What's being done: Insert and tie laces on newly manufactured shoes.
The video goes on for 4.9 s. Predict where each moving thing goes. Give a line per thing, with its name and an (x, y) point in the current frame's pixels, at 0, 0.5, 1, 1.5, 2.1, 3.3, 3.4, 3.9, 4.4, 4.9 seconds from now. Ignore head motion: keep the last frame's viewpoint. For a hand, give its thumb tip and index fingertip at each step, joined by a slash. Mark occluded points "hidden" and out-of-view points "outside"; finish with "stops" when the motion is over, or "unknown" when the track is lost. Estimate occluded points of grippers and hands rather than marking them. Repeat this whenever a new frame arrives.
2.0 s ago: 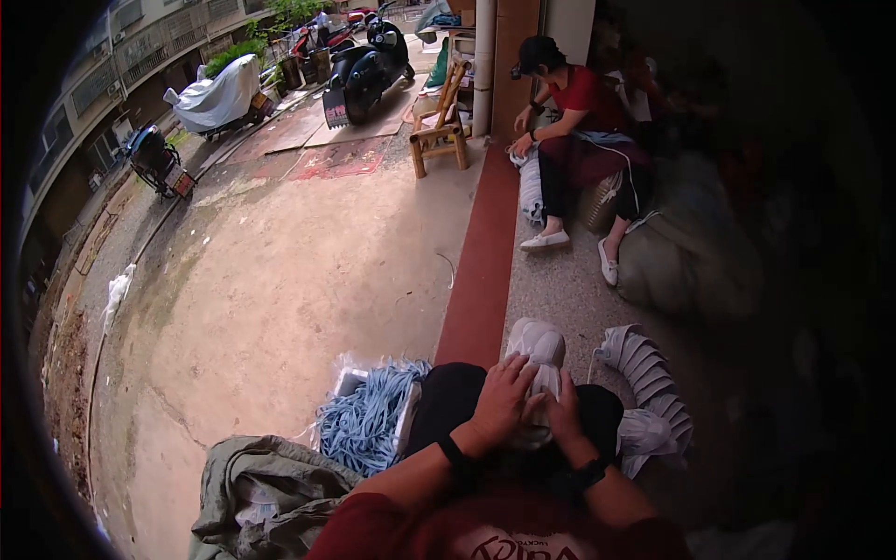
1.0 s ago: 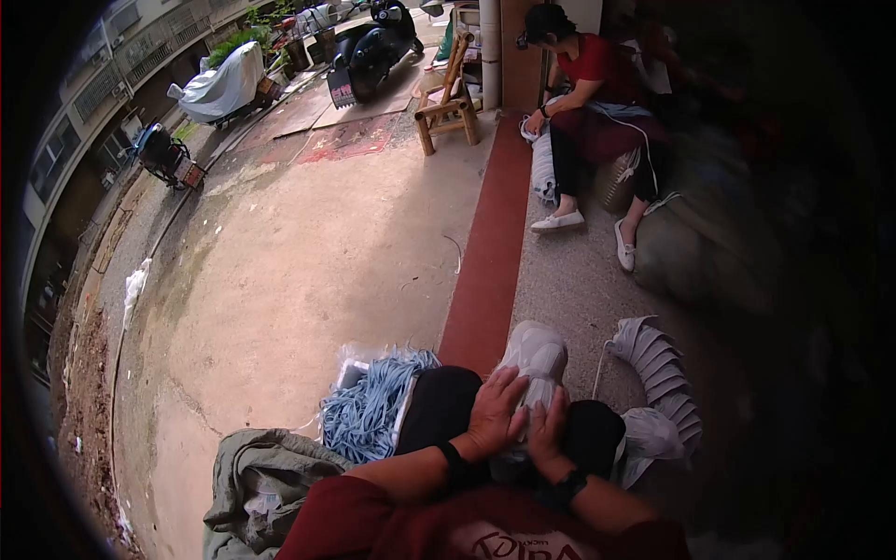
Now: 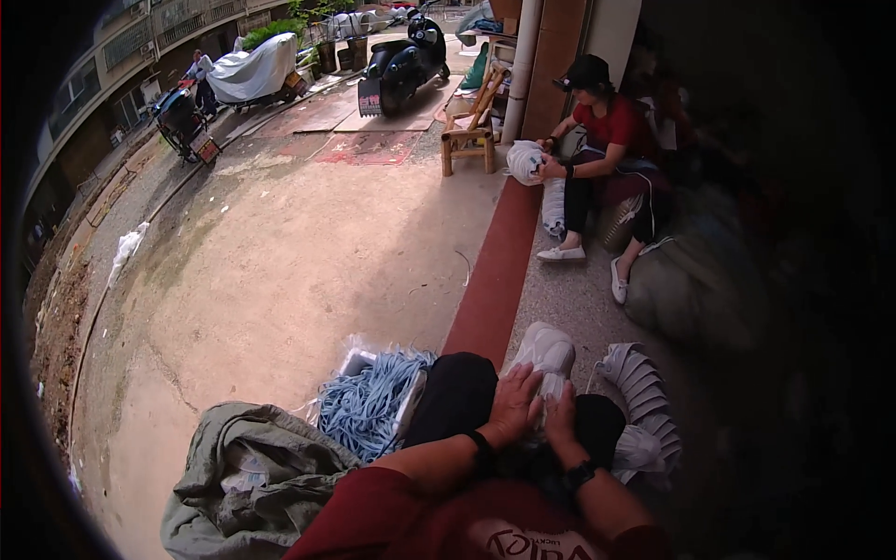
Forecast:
stack of white shoe uppers: (542, 372) (534, 391) (534, 381) (534, 381) (534, 381) (540, 383) (542, 384) (534, 392) (528, 387) (523, 389)
light blue shoelace: hidden hidden hidden (387, 406) (419, 429) (443, 414) (442, 413) (464, 399) (462, 395) (447, 395)
left hand: (538, 401)/(537, 373) (505, 385)/(506, 374) (379, 428)/(376, 419) (397, 414)/(397, 409) (507, 414)/(510, 407) (546, 419)/(551, 411) (542, 418)/(545, 411) (535, 392)/(537, 388) (523, 385)/(521, 385) (522, 381)/(517, 383)
right hand: (546, 397)/(564, 380) (590, 417)/(605, 401) (605, 417)/(616, 400) (607, 410)/(617, 394) (514, 413)/(503, 382) (543, 418)/(547, 422) (543, 416)/(547, 420) (546, 379)/(551, 380) (542, 383)/(549, 379) (538, 382)/(548, 381)

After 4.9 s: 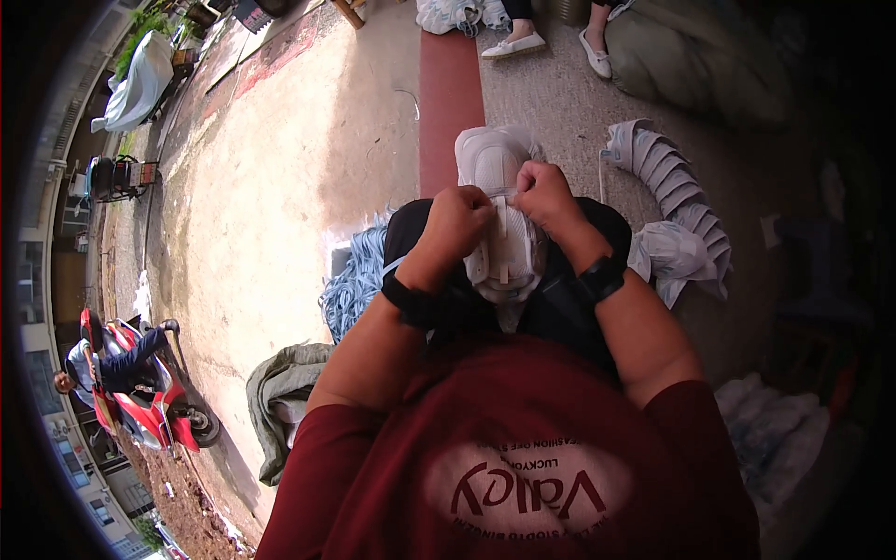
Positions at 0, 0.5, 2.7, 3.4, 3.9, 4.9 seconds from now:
stack of white shoe uppers: (501, 213) (505, 216) (519, 199) (506, 212) (499, 212) (507, 206)
light blue shoelace: (399, 262) (403, 261) (450, 230) (478, 224) (487, 192) (484, 192)
left hand: (486, 207)/(482, 210) (488, 209)/(487, 207) (321, 326)/(323, 337) (490, 266)/(487, 261) (496, 214)/(498, 197) (509, 208)/(500, 204)
right hand: (511, 199)/(524, 194) (516, 213)/(513, 204) (631, 245)/(634, 252) (534, 190)/(539, 195) (511, 190)/(519, 189) (529, 201)/(524, 196)

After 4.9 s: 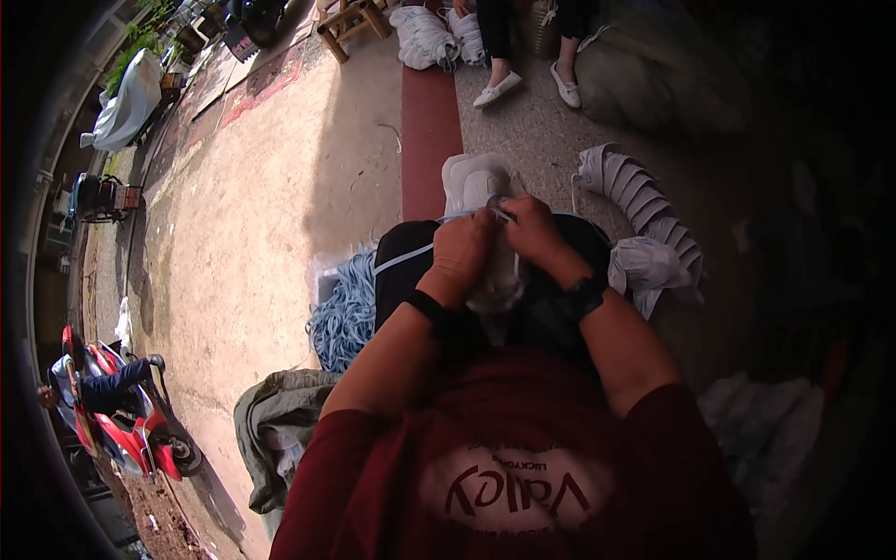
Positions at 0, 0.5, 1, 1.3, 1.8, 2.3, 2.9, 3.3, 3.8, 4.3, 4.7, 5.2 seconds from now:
light blue shoelace: (469, 213) (468, 216) (454, 237) (447, 236) (450, 245) (455, 238) (460, 206) (432, 208) (434, 213) (473, 212) (486, 214) (484, 268)
left hand: (492, 226)/(484, 223) (498, 240)/(493, 232) (484, 277)/(476, 273) (460, 266)/(465, 268) (476, 281)/(481, 280) (388, 227)/(390, 231) (471, 212)/(464, 214) (474, 213)/(467, 213) (492, 237)/(484, 218) (480, 224)/(477, 215) (480, 226)/(483, 217) (476, 221)/(475, 214)
right hand: (510, 219)/(505, 215) (502, 219)/(500, 216) (503, 268)/(492, 263) (487, 299)/(491, 307) (480, 260)/(481, 271) (506, 239)/(492, 234) (490, 213)/(485, 208) (490, 213)/(485, 207) (497, 213)/(498, 208) (489, 227)/(495, 217) (500, 231)/(502, 230) (496, 369)/(483, 360)

